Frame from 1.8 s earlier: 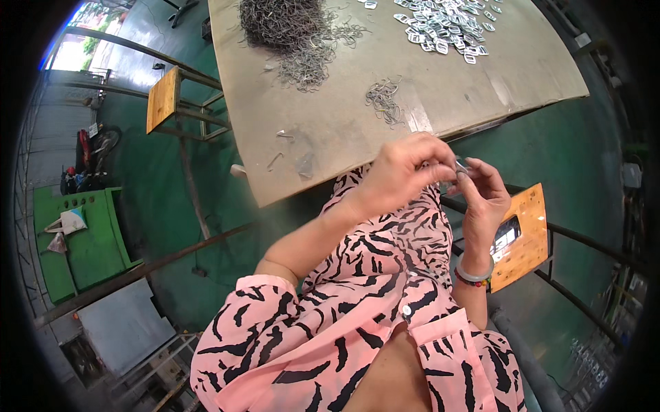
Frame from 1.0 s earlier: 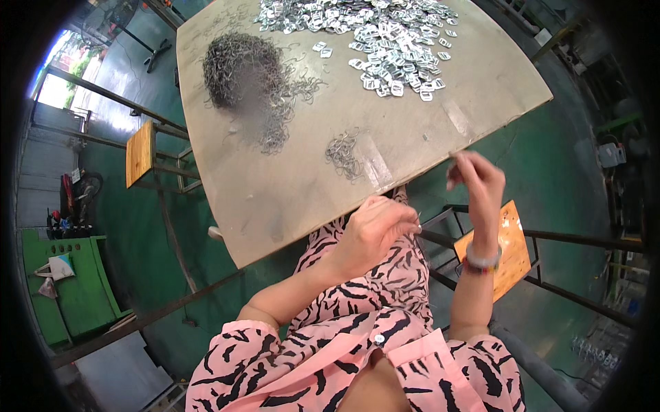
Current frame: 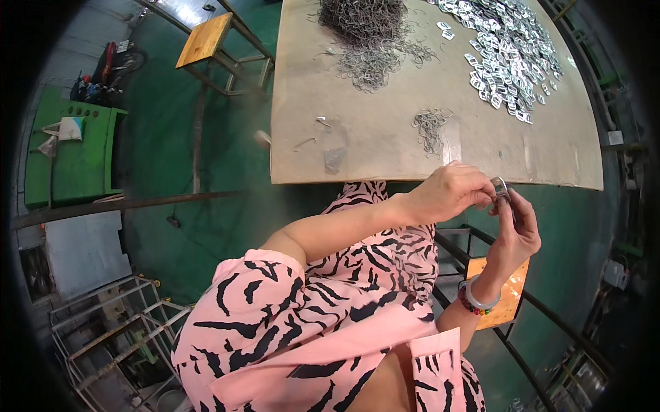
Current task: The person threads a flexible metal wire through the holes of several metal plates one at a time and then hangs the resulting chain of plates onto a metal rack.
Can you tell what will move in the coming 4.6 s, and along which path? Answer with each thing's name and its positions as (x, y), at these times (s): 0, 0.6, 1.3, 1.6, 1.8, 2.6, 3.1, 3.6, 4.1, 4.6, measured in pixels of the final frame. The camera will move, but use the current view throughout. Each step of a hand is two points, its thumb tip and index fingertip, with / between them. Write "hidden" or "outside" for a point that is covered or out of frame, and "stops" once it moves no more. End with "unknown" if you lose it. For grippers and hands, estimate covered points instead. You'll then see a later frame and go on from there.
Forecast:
chain of metal plates on wire hooks: (495, 192) (460, 200) (451, 208) (454, 214) (457, 208) (477, 209) (473, 214) (492, 192) (485, 190) (450, 195)
slotted silver metal plate: (499, 187) (483, 201) (482, 206) (475, 209) (470, 205) hidden hidden hidden hidden hidden
slotted silver metal plate: hidden hidden hidden hidden hidden hidden (505, 109) (496, 186) (490, 187) (480, 199)
left hand: (486, 203)/(488, 194) (365, 75)/(362, 73) (352, 59)/(352, 56) (396, 81)/(396, 79) (455, 164)/(457, 162) (471, 206)/(474, 201) (464, 210)/(469, 204) (480, 199)/(483, 194) (465, 205)/(465, 195) (345, 83)/(345, 83)
right hand: (503, 200)/(509, 189) (489, 212)/(496, 203) (489, 216)/(495, 207) (482, 221)/(488, 212) (475, 215)/(479, 208) (511, 181)/(504, 176) (498, 103)/(498, 107) (500, 192)/(504, 180) (491, 199)/(498, 191) (484, 211)/(493, 199)

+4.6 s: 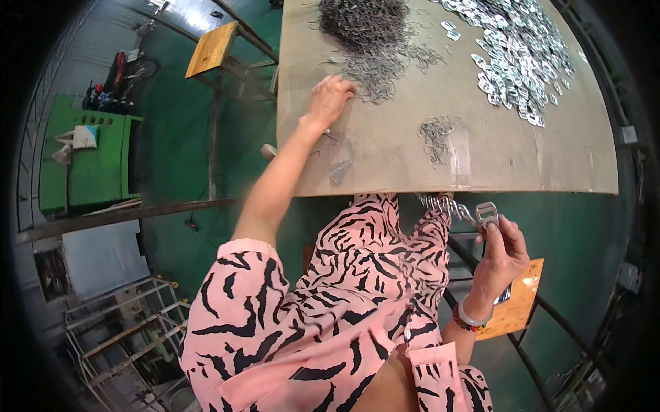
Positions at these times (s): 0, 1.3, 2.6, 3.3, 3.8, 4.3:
chain of metal plates on wire hooks: (456, 209) (460, 213) (498, 218) (481, 218) (509, 208) (463, 211)
slotted silver metal plate: hidden hidden (544, 126) (525, 145) (514, 204) (494, 212)
left hand: (352, 91)/(351, 91) (395, 117)/(394, 112) (490, 210)/(495, 206) (491, 220)/(494, 213) (491, 222)/(493, 214) (367, 87)/(363, 86)
right hand: (491, 226)/(500, 215) (490, 229)/(497, 220) (542, 135)/(541, 130) (535, 149)/(531, 146) (522, 215)/(527, 207) (502, 221)/(508, 213)

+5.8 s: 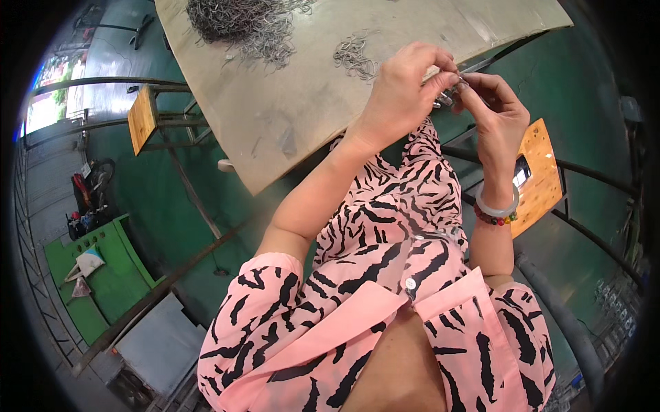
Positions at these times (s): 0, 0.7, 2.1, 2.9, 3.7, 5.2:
chain of metal plates on wire hooks: (444, 98) (462, 75) (453, 58) (409, 95) (453, 78) outside
left hand: (453, 82)/(449, 70) (452, 77)/(453, 67) (455, 78)/(451, 70) (262, 64)/(263, 63) (472, 38)/(469, 24) (452, 88)/(456, 89)
right hand: (463, 85)/(464, 79) (487, 45)/(477, 44) (468, 54)/(458, 22) (458, 66)/(451, 45) (489, 47)/(484, 34) unknown

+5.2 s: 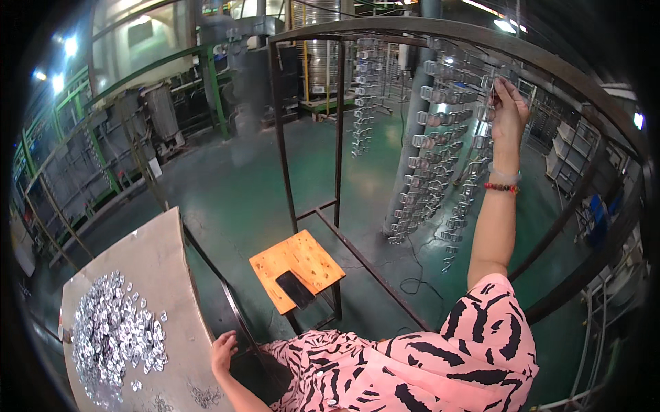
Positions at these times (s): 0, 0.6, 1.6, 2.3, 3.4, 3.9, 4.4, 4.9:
chain of metal plates on wire hooks: (469, 180) (480, 164) hidden hidden hidden hidden hidden hidden
short chain of metal plates on wire hooks: hidden hidden hidden (162, 341) (195, 372) (200, 367) (195, 360) (200, 364)
slotted silver metal plate: (136, 386) (136, 386) (136, 386) (136, 386) (136, 386) (151, 324) (169, 399) (171, 406)
left hand: (229, 335)/(231, 332) (228, 337)/(230, 333) outside outside (190, 373)/(187, 374) (201, 372)/(197, 372) (202, 364)/(200, 366) (198, 394)/(187, 392)
right hand: (496, 80)/(497, 76) (511, 60)/(512, 58) unknown

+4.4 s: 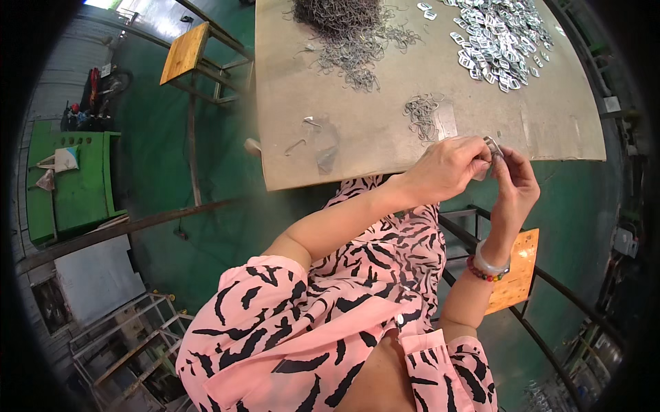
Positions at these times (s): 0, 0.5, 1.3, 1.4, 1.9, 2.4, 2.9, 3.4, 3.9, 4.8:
short chain of metal plates on wire hooks: (489, 152) (483, 158) (496, 188) (498, 191) (496, 195) (485, 183) (486, 191) (478, 202) (479, 196) (463, 194)
slotted silver metal plate: (493, 147) (493, 168) (506, 209) (506, 215) (500, 204) (520, 194) (507, 225) hidden hidden hidden
left hand: (483, 166)/(482, 160) (434, 120)/(439, 103) (366, 63)/(365, 58) (372, 60)/(371, 57) (432, 106)/(430, 100) (369, 77)/(368, 73) (343, 39)/(346, 34) (472, 206)/(473, 196) (473, 192)/(475, 186) (459, 195)/(460, 188)
right hand: (499, 156)/(501, 146) (499, 167)/(503, 157) (514, 196)/(518, 185) (515, 200)/(519, 188) (513, 202)/(517, 190) (499, 189)/(502, 179) (500, 199)/(504, 189) (479, 207)/(485, 200) (508, 184)/(508, 175) (480, 86)/(484, 77)

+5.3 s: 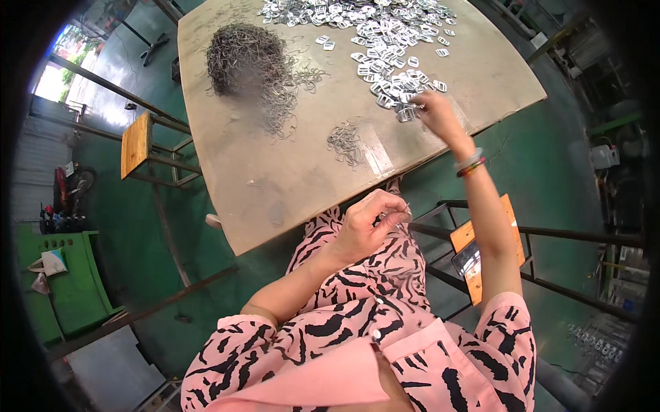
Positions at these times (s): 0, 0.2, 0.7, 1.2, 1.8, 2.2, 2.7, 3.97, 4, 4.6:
short chain of metal plates on wire hooks: (406, 215) (405, 210) (422, 171) (421, 183) (412, 190) (415, 186) (413, 185) (419, 158) (418, 158) (408, 179)
left hand: (402, 215)/(400, 208) (405, 214)/(402, 205) (417, 189)/(416, 182) (409, 200)/(404, 189) (304, 134)/(300, 134) (405, 178)/(408, 171) (418, 185)/(416, 177) (413, 178)/(411, 172) (412, 178)/(410, 172) (298, 118)/(294, 113)
right hand: (418, 107)/(414, 99) (400, 114)/(404, 106) (433, 168)/(435, 154) (433, 186)/(438, 173) (430, 187)/(432, 176) (422, 186)/(426, 176) (425, 189)/(430, 183) (435, 159)/(434, 147) (433, 160)/(433, 148) (428, 176)/(428, 164)

